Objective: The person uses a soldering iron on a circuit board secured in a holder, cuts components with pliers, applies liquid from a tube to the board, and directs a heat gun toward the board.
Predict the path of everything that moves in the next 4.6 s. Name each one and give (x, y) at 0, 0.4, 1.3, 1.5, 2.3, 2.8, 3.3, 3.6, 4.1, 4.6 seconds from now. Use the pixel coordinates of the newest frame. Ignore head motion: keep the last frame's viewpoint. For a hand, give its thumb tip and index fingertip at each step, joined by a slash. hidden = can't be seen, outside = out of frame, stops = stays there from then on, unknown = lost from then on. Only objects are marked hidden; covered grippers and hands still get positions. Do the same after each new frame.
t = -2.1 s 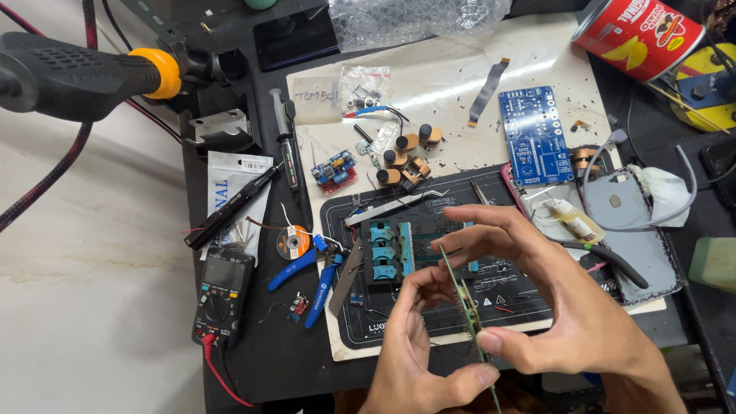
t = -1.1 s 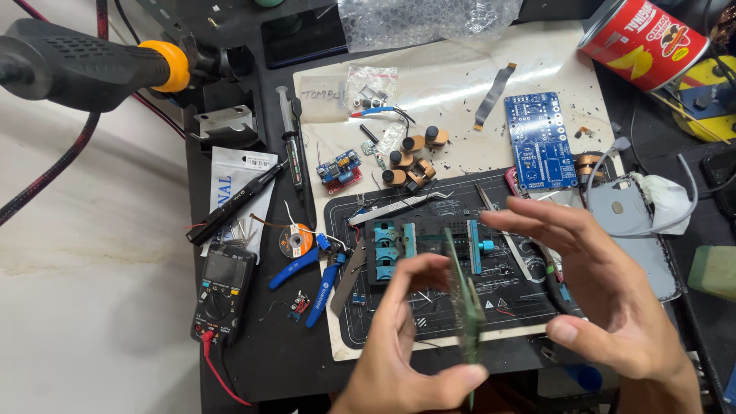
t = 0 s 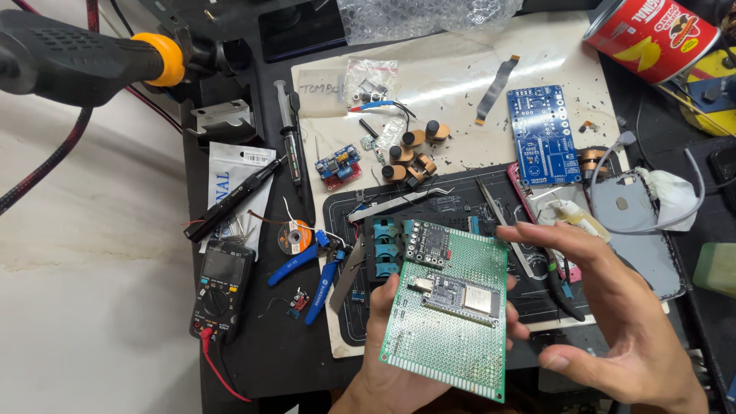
green perforated circuit board: (446, 308) (459, 304) (435, 298) (438, 298) (444, 294) (439, 289) (436, 282) (447, 270) (445, 264) (448, 272)
left hand: (389, 270)/(501, 279) (398, 283)/(489, 267) (412, 321)/(449, 250) (434, 329)/(436, 243) (388, 276)/(476, 259) (380, 265)/(464, 247) (436, 328)/(424, 231) (462, 322)/(381, 222) (463, 312)/(377, 220) (459, 328)/(395, 212)
right hand: (537, 351)/(528, 227) (547, 350)/(537, 226) (558, 338)/(551, 233) (557, 339)/(549, 235) (550, 346)/(548, 244) (544, 340)/(542, 243) (561, 330)/(561, 243) (551, 323)/(554, 243) (542, 321)/(542, 248) (539, 308)/(554, 243)

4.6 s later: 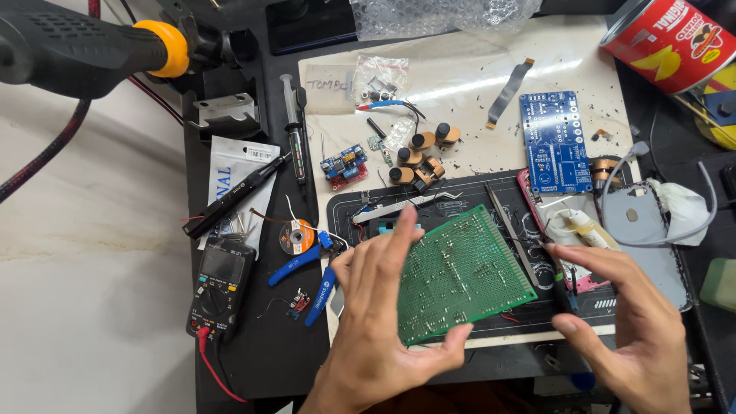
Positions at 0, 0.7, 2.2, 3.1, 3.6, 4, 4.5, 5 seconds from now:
green perforated circuit board: (457, 276) (447, 248) (466, 273) (468, 280) (471, 284) (476, 287) (477, 280) (477, 279)
cutting pliers with black and green handles: (565, 278) (565, 278) (530, 319) (506, 313) (516, 316) (533, 325) (524, 324) (540, 309)
left hand: (465, 332)/(404, 212) (458, 294)/(431, 214) (484, 339)/(424, 280) (485, 342)/(433, 295) (491, 346)/(435, 297) (488, 351)/(431, 297) (489, 343)/(440, 309) (483, 342)/(426, 295)
right hand: (547, 315)/(566, 249) (551, 317)/(588, 267) (523, 336)/(536, 298) (503, 326)/(515, 314) (506, 329)/(525, 302) (522, 341)/(544, 310) (508, 336)/(529, 314) (520, 321)/(542, 304)

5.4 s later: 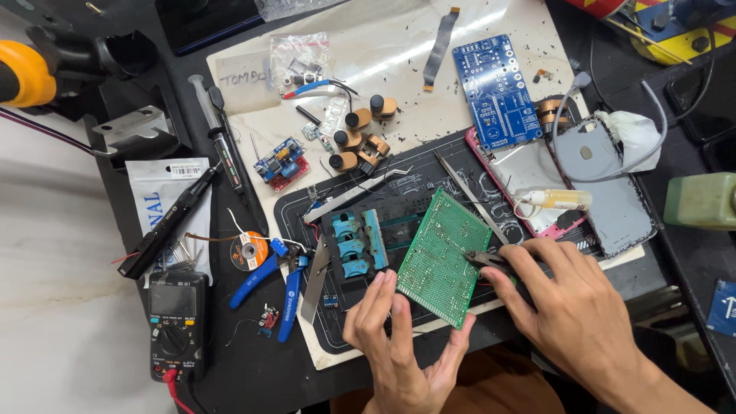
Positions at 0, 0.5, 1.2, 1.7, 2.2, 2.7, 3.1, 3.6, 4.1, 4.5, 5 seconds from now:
cutting pliers with black and green handles: (503, 266) (493, 262) (486, 259) (498, 257) (481, 252) (479, 250) (487, 252) (484, 251) (496, 246) (488, 248) (486, 248)
left hand: (466, 318)/(400, 294) (457, 317)/(391, 286) (460, 319)/(398, 289) (459, 320)/(395, 288) (463, 318)/(403, 290) (462, 313)/(402, 286) (459, 312)/(397, 285) (462, 313)/(398, 281) (458, 314)/(395, 274) (464, 313)/(403, 273) (469, 312)/(408, 271)
right hand: (490, 279)/(507, 256) (485, 274)/(502, 261) (478, 273)/(498, 266) (484, 271)/(504, 245) (471, 266)/(492, 258) (470, 261)/(492, 252) (476, 266)/(499, 252) (476, 266)/(496, 253) (484, 261)/(504, 242) (476, 261)/(500, 247) (476, 261)/(498, 244)

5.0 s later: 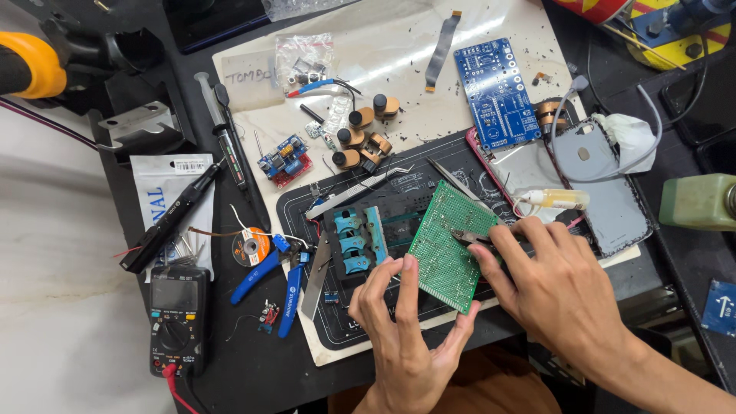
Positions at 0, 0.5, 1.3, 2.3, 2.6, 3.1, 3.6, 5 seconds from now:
cutting pliers with black and green handles: (488, 243) (484, 239) (486, 235) (477, 235) (492, 233) (477, 232) (475, 232) (482, 225)
right hand: (478, 256)/(499, 239) (478, 254)/(496, 241) (476, 250)/(499, 232) (470, 253)/(483, 235) (480, 247)/(503, 233) (467, 248)/(487, 229) (466, 244)/(489, 232) (471, 240)/(494, 220)

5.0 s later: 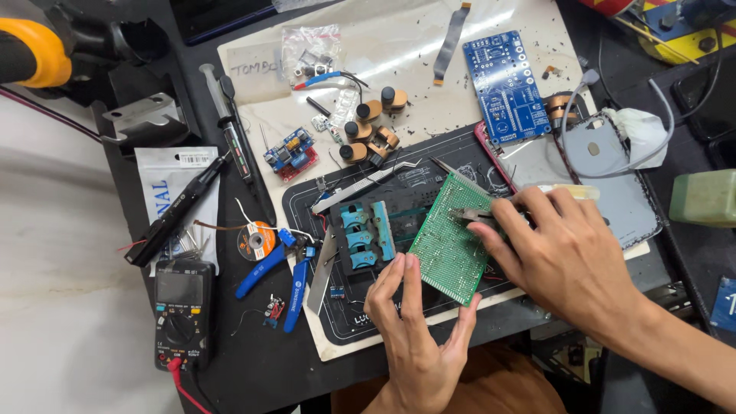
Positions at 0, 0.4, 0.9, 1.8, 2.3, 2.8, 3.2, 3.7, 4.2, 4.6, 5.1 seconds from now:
cutting pliers with black and green handles: (490, 220) (480, 220) (479, 222) (478, 221) (476, 220) (467, 221) (495, 212) (478, 215) (486, 202) (482, 199) (479, 201)
left hand: (474, 299)/(412, 258) (473, 298)/(414, 258) (474, 298)/(413, 258) (474, 298)/(410, 257) (473, 297)/(411, 257) (472, 298)/(411, 255) (471, 298)/(412, 257) (469, 300)/(413, 252) (427, 291)/(401, 214) (428, 289)/(398, 209) (426, 288)/(399, 208)
right hand: (479, 235)/(502, 215) (472, 235)/(494, 216) (470, 236)/(495, 220) (469, 236)/(494, 219) (466, 233)/(492, 218) (462, 233)/(490, 225) (479, 229)/(506, 213) (470, 232)/(489, 208) (487, 219)/(494, 185) (487, 220)/(489, 183) (500, 220)/(470, 185)

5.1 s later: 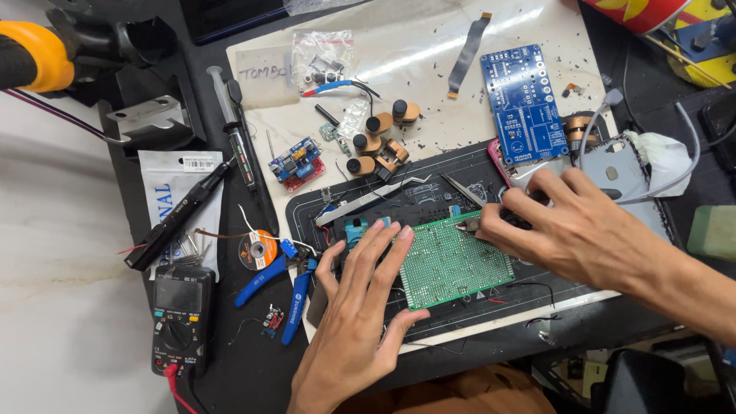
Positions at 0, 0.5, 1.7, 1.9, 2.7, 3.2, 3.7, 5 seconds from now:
green perforated circuit board: (453, 259) (453, 262) (451, 264) (452, 263) (448, 261) (440, 286) (410, 280) (410, 286)
cutting pliers with black and green handles: (486, 224) (504, 216) (488, 215) (482, 217) (478, 224) (533, 214) (533, 243) (493, 237)
left hand: (426, 316)/(403, 234) (424, 316)/(400, 235) (406, 302)/(418, 214) (407, 303)/(417, 213) (409, 309)/(417, 214) (416, 347)/(424, 237) (364, 290)/(420, 172) (421, 352)/(411, 239)
right hand: (506, 246)/(478, 207) (503, 244)/(503, 202) (486, 240)/(479, 203) (480, 243)/(478, 204) (490, 240)/(483, 206) (506, 242)/(496, 207) (499, 261)/(498, 233) (487, 273)/(478, 235)

